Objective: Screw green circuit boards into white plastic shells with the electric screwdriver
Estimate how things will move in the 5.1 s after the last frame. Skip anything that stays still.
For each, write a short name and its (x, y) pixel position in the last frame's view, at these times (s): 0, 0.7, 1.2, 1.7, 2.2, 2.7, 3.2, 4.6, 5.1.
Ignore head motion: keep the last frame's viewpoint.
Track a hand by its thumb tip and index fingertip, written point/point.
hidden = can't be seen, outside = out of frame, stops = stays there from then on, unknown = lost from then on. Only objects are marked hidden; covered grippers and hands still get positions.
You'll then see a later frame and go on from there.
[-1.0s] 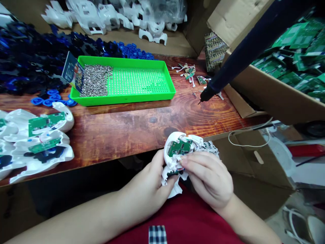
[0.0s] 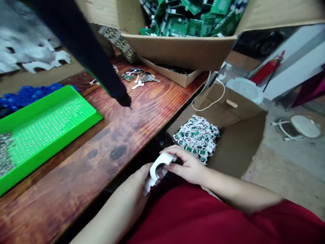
white plastic shell with green circuit boards: (159, 170) (201, 155) (182, 144) hidden hidden hidden hidden hidden hidden
white plastic shell with green circuit boards: hidden hidden hidden hidden (189, 131) (133, 191) (84, 237) (86, 235) (89, 230)
left hand: (153, 185)/(160, 174) (155, 150)/(161, 130) unknown
right hand: (168, 168)/(164, 153) (201, 145)/(202, 144) (183, 136)/(184, 135) unknown

